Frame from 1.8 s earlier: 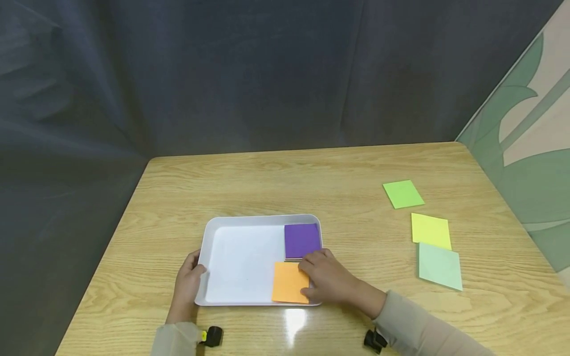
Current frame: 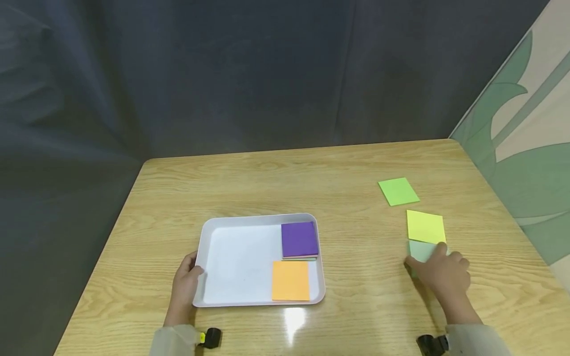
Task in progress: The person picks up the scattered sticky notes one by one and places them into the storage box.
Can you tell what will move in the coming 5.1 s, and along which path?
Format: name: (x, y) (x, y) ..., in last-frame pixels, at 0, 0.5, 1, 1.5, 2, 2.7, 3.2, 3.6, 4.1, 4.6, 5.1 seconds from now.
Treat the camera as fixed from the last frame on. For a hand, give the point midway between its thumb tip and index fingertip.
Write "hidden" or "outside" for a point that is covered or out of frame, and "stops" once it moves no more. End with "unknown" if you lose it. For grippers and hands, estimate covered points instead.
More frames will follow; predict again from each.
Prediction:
pale mint green sticky note pad: (430, 261) (405, 256) (370, 247) (329, 252) (298, 266) (291, 279) stops
right hand: (431, 256) (409, 249) (375, 240) (332, 248) (300, 269) (290, 282) (293, 281) (320, 250) (383, 227) (417, 224) (416, 224)

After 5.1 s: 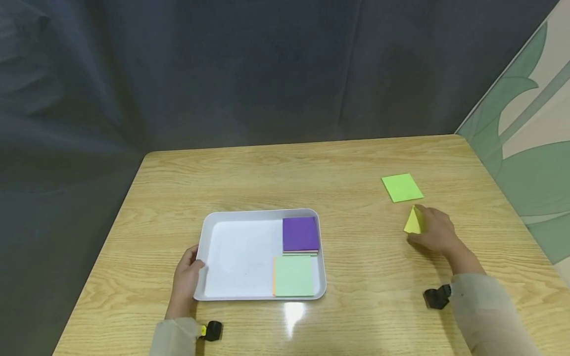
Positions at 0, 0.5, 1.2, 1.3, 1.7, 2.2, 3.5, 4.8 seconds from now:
yellow sticky note pad: (423, 224) (417, 227) (394, 226) (388, 228) (361, 233) (331, 241) (295, 274) (295, 277)
right hand: (419, 221) (415, 224) (392, 223) (387, 224) (360, 229) (328, 240) (289, 277) (346, 217)

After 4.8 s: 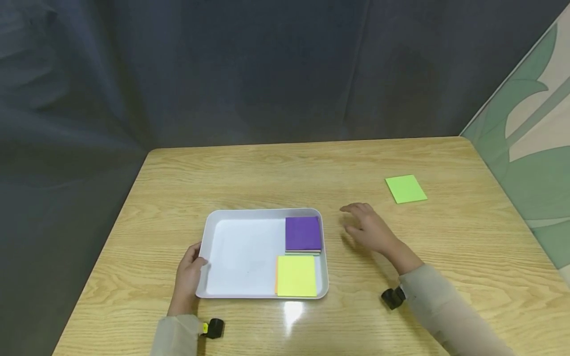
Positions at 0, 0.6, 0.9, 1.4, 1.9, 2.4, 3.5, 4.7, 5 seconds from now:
lime green sticky note pad: (406, 189) (406, 189) (404, 189) (402, 189) (395, 196) (368, 203) (331, 227) (299, 268) (300, 272)
right hand: (349, 217) (398, 197) (400, 192) (394, 194) (392, 195) (369, 199) (330, 223) (295, 267) (295, 271)

